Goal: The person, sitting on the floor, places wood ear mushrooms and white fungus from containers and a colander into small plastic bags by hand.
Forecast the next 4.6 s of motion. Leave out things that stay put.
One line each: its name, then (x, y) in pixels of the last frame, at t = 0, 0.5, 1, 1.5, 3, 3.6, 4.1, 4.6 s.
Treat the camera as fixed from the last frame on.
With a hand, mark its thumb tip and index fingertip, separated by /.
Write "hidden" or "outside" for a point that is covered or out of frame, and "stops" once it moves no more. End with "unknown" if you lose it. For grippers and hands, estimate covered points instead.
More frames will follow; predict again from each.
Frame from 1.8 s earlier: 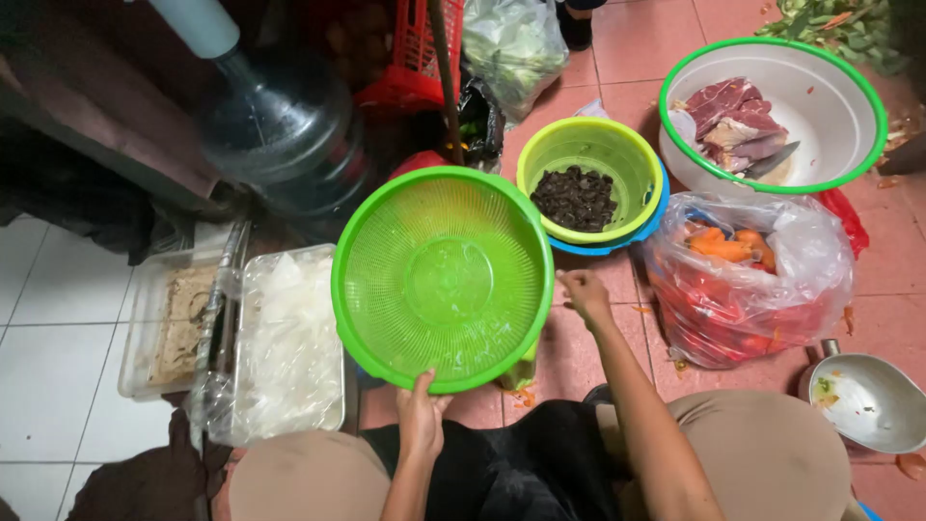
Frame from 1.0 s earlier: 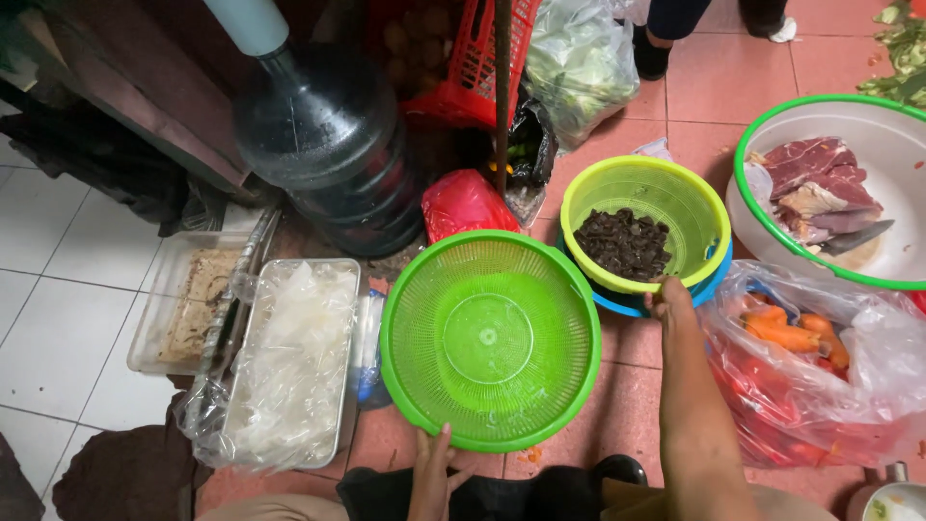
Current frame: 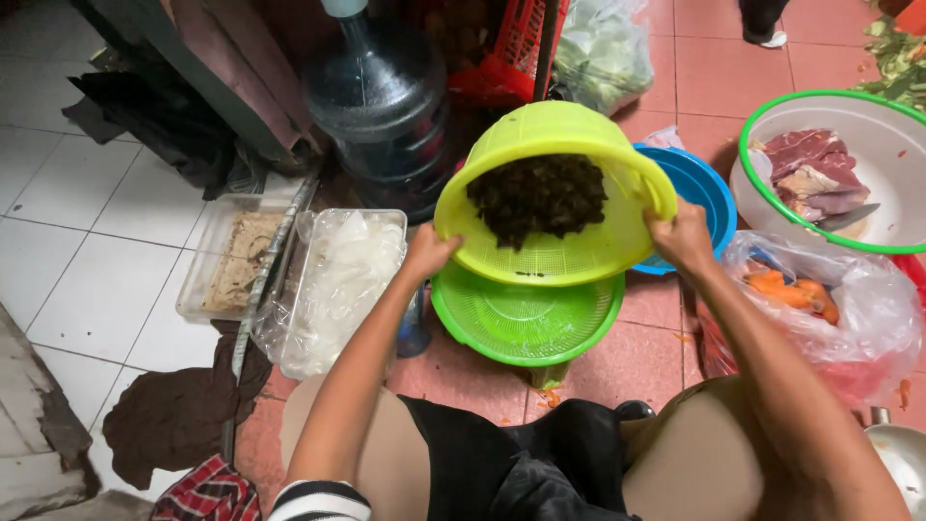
yellow plastic colander: (553, 195) (560, 174) (565, 175) (568, 141) (528, 108) (679, 143) (688, 165) (688, 165)
pile of dark wood ear mushrooms: (538, 197) (532, 276) stops
left hand: (460, 239)/(458, 233) (464, 243)/(455, 202) (459, 234)/(445, 192) (459, 223)/(443, 173) (445, 199)/(446, 194) (439, 248)/(444, 238) (364, 261)/(370, 262) (480, 293)/(455, 308)
right hand: (648, 207)/(648, 192) (641, 214)/(652, 168) (654, 207)/(660, 169) (663, 185)/(674, 150) (640, 126)/(648, 134) (701, 219)/(689, 218) (661, 277)/(656, 276) (647, 209)/(632, 225)

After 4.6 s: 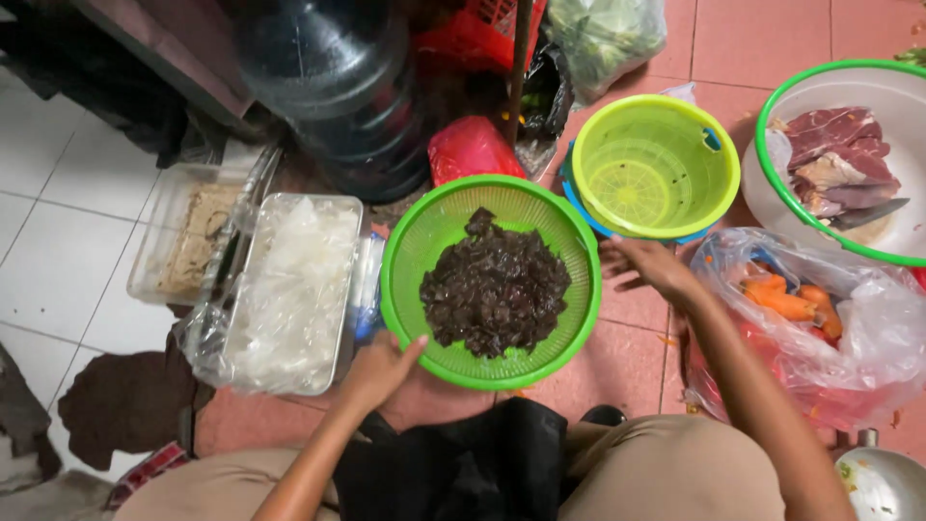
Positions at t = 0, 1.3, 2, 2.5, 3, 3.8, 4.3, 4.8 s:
green plastic colander: (491, 282) (507, 271) (507, 274) (490, 279) (479, 248) (502, 282) (474, 285) (474, 285)
pile of dark wood ear mushrooms: (495, 287) (504, 275) (501, 296) (491, 306) (493, 271) (503, 304) (475, 310) (475, 310)
left hand: (418, 337)/(394, 347) (420, 298)/(412, 286) (412, 320)/(402, 305) (398, 309)/(387, 285) (364, 290)/(356, 260) (421, 308)/(412, 289) (357, 291)/(323, 242) (241, 309)/(206, 269)
right hand: (617, 236)/(602, 249) (617, 287)/(620, 270) (617, 298)/(620, 280) (599, 290)/(595, 276) (609, 282)/(612, 260) (590, 310)/(597, 288) (484, 292)/(485, 283) (454, 290)/(448, 282)

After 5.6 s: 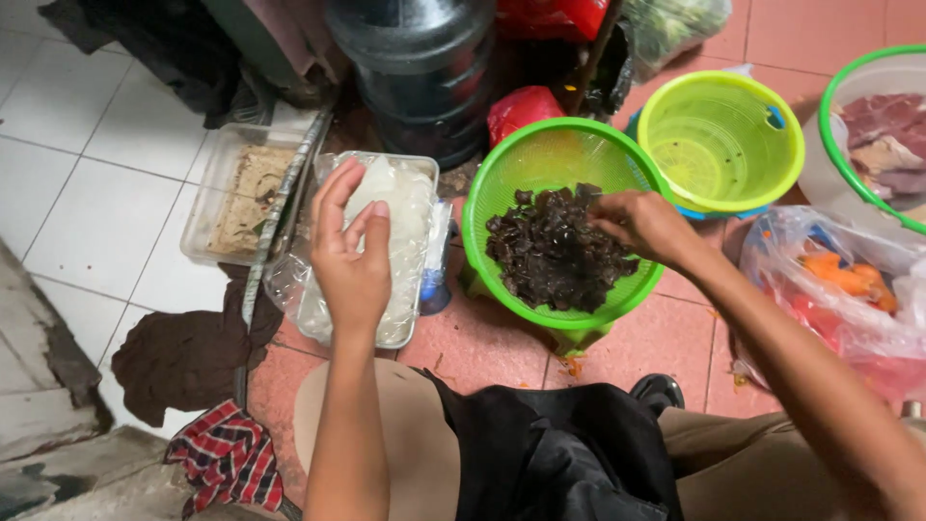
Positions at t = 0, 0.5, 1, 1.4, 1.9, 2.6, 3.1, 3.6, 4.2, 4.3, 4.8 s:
small clear plastic bag: hidden hidden hidden (309, 199) (535, 191) (565, 231) (566, 249) (563, 237) (550, 233) (552, 232) (513, 197)
left hand: (380, 205)/(359, 169) (331, 200)/(308, 167) (321, 221)/(322, 229) (324, 220)/(327, 219) (508, 167)/(496, 177) (532, 225)/(537, 207) (554, 233)/(554, 184) (531, 221)/(534, 185) (543, 195)/(534, 156) (541, 195)/(527, 155) (477, 162)/(474, 140)
right hand: (596, 229)/(595, 222) (722, 274)/(722, 261) (762, 224)/(771, 245) (740, 107)/(749, 95) (549, 211)/(561, 178) (588, 220)/(592, 205) (577, 199)/(571, 188) (578, 189)/(571, 178) (551, 245)/(555, 208) (555, 233)/(556, 202) (568, 244)/(571, 225)

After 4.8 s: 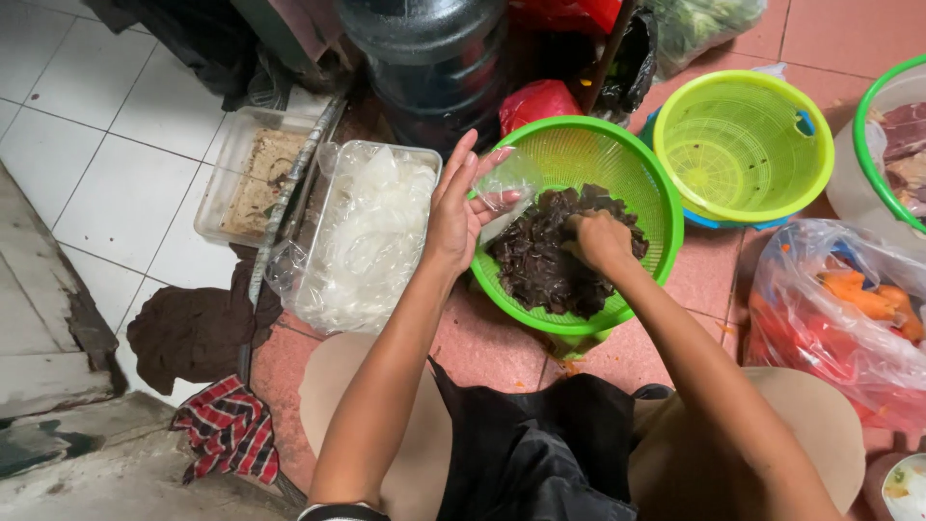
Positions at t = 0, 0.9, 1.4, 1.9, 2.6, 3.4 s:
small clear plastic bag: (505, 195) (530, 219) (532, 215) (501, 194) (524, 217) (535, 223)
left hand: (468, 158)/(471, 134) (487, 167)/(512, 154) (473, 167)/(522, 155) (427, 153)/(474, 136) (435, 142)/(503, 135) (505, 182)/(516, 147)
right hand: (566, 245)/(572, 225) (598, 198)/(599, 174) (556, 212)/(558, 192) (572, 176)/(565, 170) (548, 169)/(546, 150) (558, 199)/(561, 184)

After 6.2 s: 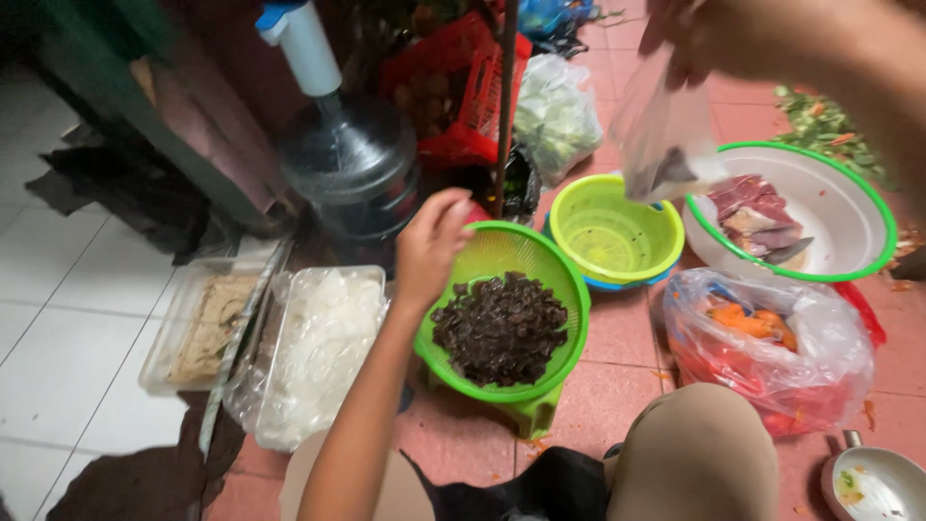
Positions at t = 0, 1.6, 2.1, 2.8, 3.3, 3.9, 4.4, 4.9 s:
small clear plastic bag: (667, 133) hidden (429, 243) (452, 233) (466, 265) (504, 294) (467, 272) (405, 235)
right hand: (676, 31)/(669, 38) (542, 300)/(545, 301) (522, 279)/(521, 272) (482, 193)/(462, 190) (486, 248)/(485, 219) (505, 220)/(511, 224) (486, 247)/(489, 237) (532, 335)/(540, 319)

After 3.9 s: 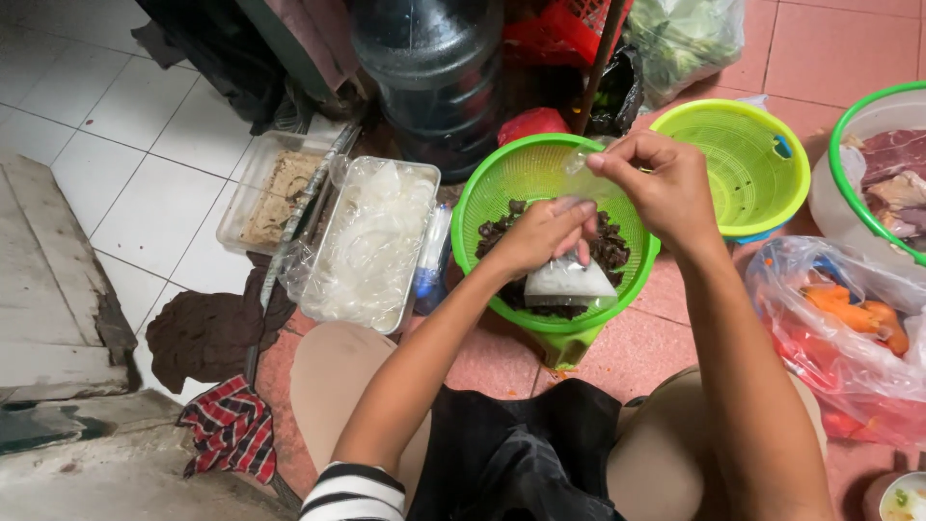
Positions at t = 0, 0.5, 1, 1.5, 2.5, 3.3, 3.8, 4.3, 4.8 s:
small clear plastic bag: (573, 246) (538, 213) (477, 160) (462, 211) (468, 203) (474, 188) (477, 205) (497, 206) (518, 236)
left hand: (590, 215)/(589, 238) (518, 184)/(524, 190) (446, 139)/(459, 149) (460, 152)/(461, 153) (463, 155)/(463, 156) (464, 145)/(464, 146) (473, 156)/(473, 159) (497, 162)/(499, 164) (546, 238)/(554, 243)
right hand: (595, 162)/(602, 168) (565, 190)/(571, 179) (593, 290)/(605, 275) (603, 268)/(604, 265) (572, 256)/(572, 251) (553, 261)/(548, 251) (537, 187)/(539, 182) (491, 205)/(501, 158) (516, 196)/(521, 149)

